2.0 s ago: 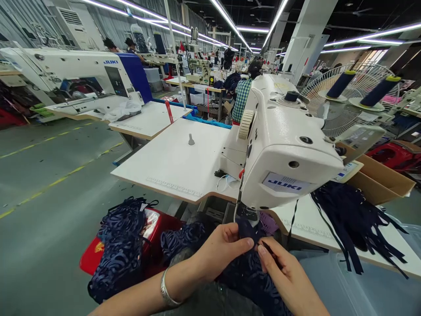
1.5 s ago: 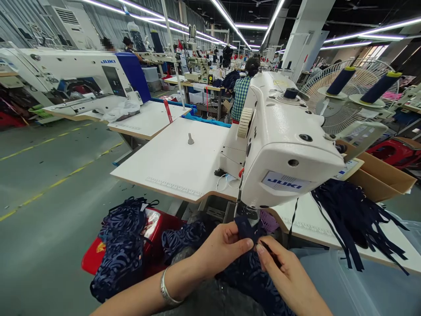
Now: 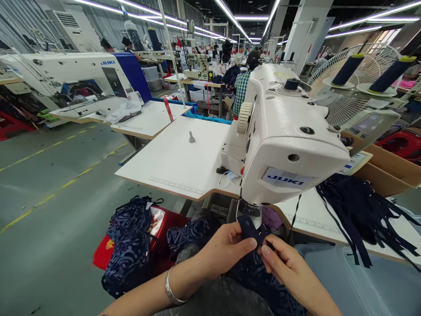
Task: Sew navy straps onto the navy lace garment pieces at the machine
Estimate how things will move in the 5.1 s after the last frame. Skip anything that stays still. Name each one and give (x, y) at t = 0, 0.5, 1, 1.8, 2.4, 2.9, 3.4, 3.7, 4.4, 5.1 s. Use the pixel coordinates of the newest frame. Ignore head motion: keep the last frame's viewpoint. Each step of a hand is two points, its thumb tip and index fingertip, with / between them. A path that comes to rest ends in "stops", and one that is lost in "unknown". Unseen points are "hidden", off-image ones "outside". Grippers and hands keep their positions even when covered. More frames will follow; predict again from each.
navy lace garment piece: (254, 267) (255, 267) (264, 263) (256, 268) (263, 267) (257, 268) (252, 269) (264, 267) (259, 275) (256, 271)
orange-handled thread snips: (270, 246) (271, 245) (326, 244) hidden hidden (280, 264) (277, 275) hidden hidden (278, 249)
left hand: (262, 241)/(266, 245) (265, 243)/(268, 244) (262, 241)/(259, 245) (261, 241)/(263, 247) (256, 241)/(255, 246) (257, 240)/(258, 244) (262, 246)/(258, 251) (257, 246)/(257, 250) (267, 256)/(265, 248) (262, 246)/(261, 250)
right hand: (261, 244)/(268, 263) (262, 245)/(269, 264) (323, 241)/(316, 253) (270, 240)/(266, 245) (297, 228)/(294, 229) (268, 253)/(260, 246) (266, 261)/(263, 271) (298, 232)/(293, 231) (268, 250)/(264, 248) (264, 238)/(259, 242)

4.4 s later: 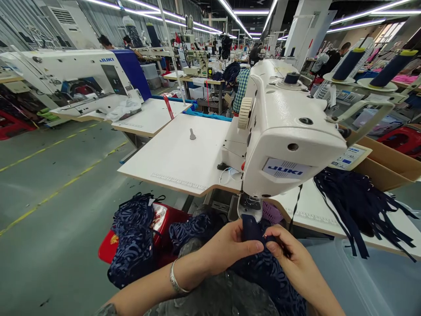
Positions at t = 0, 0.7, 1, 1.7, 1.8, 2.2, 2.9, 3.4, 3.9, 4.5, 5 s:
navy lace garment piece: (259, 263) (257, 260) (260, 257) (252, 261) (250, 260) (257, 261) (256, 264) (258, 261) (254, 265) stops
orange-handled thread snips: hidden (278, 240) (277, 243) (274, 250) (270, 251) hidden hidden hidden (282, 257) (282, 264) (282, 268)
left hand: (268, 244)/(265, 238) (263, 236)/(262, 240) (261, 233)/(259, 241) (262, 232)/(258, 241) (258, 228)/(256, 237) (262, 232)/(265, 235) (260, 239)/(249, 242) (261, 237)/(260, 240) (250, 248)/(259, 243) (245, 253)/(260, 244) (250, 243)/(258, 241)
right hand: (269, 240)/(264, 239) (265, 229)/(260, 233) (274, 227)/(269, 224) (260, 241)/(261, 251) (255, 242)/(256, 252) (265, 233)/(260, 228) (259, 224)/(262, 235) (265, 224)/(261, 234) (265, 246)/(264, 252) (265, 247)/(263, 256) (264, 248)/(260, 255)

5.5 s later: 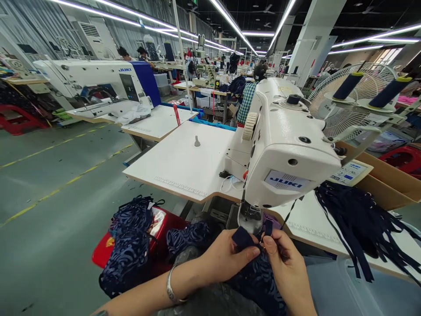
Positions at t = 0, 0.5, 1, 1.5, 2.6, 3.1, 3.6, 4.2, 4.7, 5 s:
navy lace garment piece: (255, 277) (255, 274) (257, 262) (257, 258) (258, 255) (259, 253) stops
left hand: (259, 250)/(258, 254) (259, 246)/(257, 252) (247, 241)/(244, 244) (243, 241)/(257, 233) (253, 234)/(255, 216) (253, 234)/(256, 215) (253, 233)/(256, 215) (252, 233)/(255, 214) stops
right hand: (266, 235)/(263, 240) (262, 237)/(257, 240) (260, 224)/(261, 229) (263, 213)/(264, 217) (257, 199)/(257, 193) (258, 198)/(258, 192) (258, 197)/(257, 192) (258, 197)/(257, 193) stops

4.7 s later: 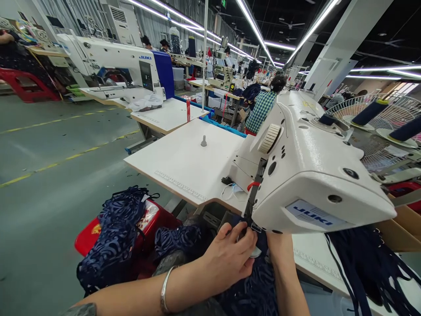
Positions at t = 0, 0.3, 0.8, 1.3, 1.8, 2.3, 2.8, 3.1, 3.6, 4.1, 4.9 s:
navy lace garment piece: (258, 276) (257, 279) (259, 280) (264, 290) (268, 286) (261, 301) (264, 288) (262, 295) (255, 298) (257, 301) (133, 262)
left hand: (252, 257)/(257, 235) (251, 256)/(254, 234) (253, 258)/(259, 237) (244, 257)/(250, 254) (242, 257)/(250, 254) (249, 276)/(259, 273) (248, 292)/(251, 297) (256, 287)/(261, 276) (256, 274)/(259, 278) (264, 292)/(252, 298) (140, 220)/(137, 220)
right hand: (262, 217)/(257, 215) (261, 215)/(258, 211) (260, 216)/(258, 214) (278, 226)/(275, 227) (287, 233)/(285, 231) (259, 266)/(254, 272) (288, 253)/(282, 266) (275, 269)/(268, 274) (263, 276)/(253, 290) (266, 275)/(261, 286) (236, 295)/(240, 280)

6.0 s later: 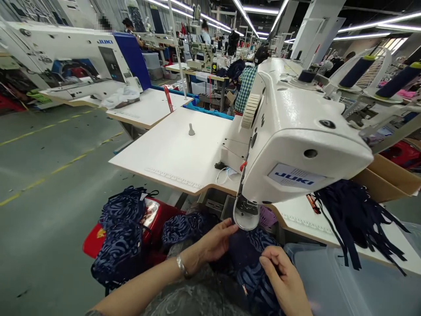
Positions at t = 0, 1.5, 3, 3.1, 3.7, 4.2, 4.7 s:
navy lace garment piece: (249, 259) (250, 259) (245, 248) (248, 253) (255, 257) stops
left hand: (242, 226)/(248, 228) (256, 249)/(259, 250) (210, 209)/(208, 210) (228, 223)/(225, 223) (265, 260)/(265, 266) (264, 261)/(263, 267) (262, 265)/(262, 267)
right hand: (260, 256)/(259, 260) (263, 248)/(252, 234) (318, 301)/(312, 292) (303, 292)/(298, 282) (275, 271)/(271, 266) (273, 268)/(269, 263) (271, 267)/(267, 262)

